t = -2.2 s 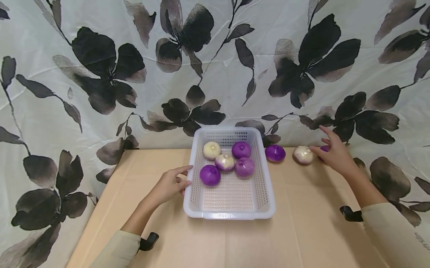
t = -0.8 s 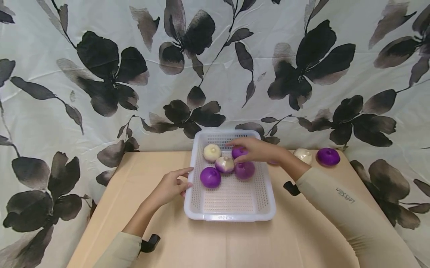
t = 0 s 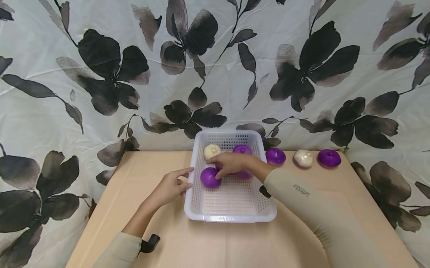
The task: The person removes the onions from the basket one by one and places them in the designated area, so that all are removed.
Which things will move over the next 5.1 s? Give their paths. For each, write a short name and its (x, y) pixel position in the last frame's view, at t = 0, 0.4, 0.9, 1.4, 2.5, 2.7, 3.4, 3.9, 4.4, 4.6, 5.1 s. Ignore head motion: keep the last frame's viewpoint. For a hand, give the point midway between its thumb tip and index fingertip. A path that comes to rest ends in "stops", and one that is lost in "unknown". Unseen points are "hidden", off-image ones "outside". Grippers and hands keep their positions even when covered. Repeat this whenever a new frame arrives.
large dark purple onion: (210, 178) (210, 178) (211, 181) (211, 188) (212, 186) (215, 185) (245, 162) (273, 158) (283, 170) (283, 173) (281, 176)
right hand: (210, 172) (208, 174) (209, 179) (207, 188) (208, 187) (209, 186) (240, 160) (271, 154) (281, 166) (282, 169) (281, 171)

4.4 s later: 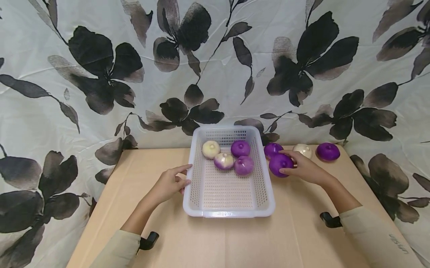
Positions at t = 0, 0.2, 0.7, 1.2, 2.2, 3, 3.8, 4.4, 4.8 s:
right hand: (279, 161) (280, 164) (280, 166) (279, 165) (280, 167) (278, 152) (234, 147) (221, 156) (220, 160)

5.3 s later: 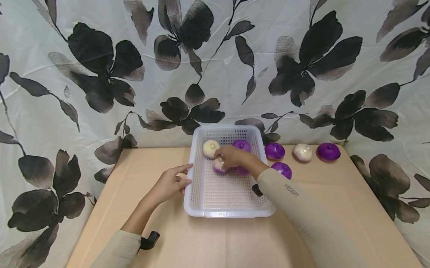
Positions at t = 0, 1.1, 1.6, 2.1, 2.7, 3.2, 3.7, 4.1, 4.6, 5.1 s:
white and purple onion: (222, 165) (219, 168) (218, 169) (222, 159) (252, 143) (288, 143) (305, 158) (311, 170) (311, 176) (311, 176)
right hand: (218, 165) (212, 169) (209, 170) (213, 159) (245, 141) (283, 140) (302, 155) (308, 167) (309, 172) (309, 173)

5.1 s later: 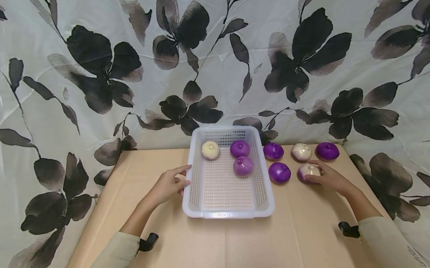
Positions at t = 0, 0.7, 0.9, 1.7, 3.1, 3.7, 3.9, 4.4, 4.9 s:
light purple onion: (243, 166) (243, 166) (243, 166) (243, 166) (240, 164) (238, 169) (236, 169) (236, 169) (246, 156)
right hand: (308, 170) (313, 163) (308, 159) (257, 155) (235, 160) (232, 168) (229, 170) (227, 170) (239, 157)

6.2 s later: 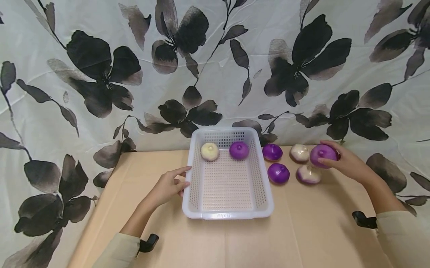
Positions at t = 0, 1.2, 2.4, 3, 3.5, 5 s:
light purple onion: (324, 156) (337, 175) stops
right hand: (320, 151) (343, 167) (344, 163) (324, 150) (287, 142) (232, 131)

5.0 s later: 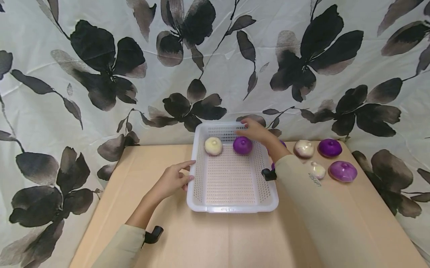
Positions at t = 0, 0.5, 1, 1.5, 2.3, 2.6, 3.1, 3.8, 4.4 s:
small bright purple onion: (243, 145) (243, 145) (242, 145) (239, 148) (236, 149) (238, 144) (243, 140) (281, 160) (296, 187)
right hand: (237, 126) (238, 131) (239, 140) (235, 145) (229, 148) (230, 142) (236, 137) (275, 156) (288, 186)

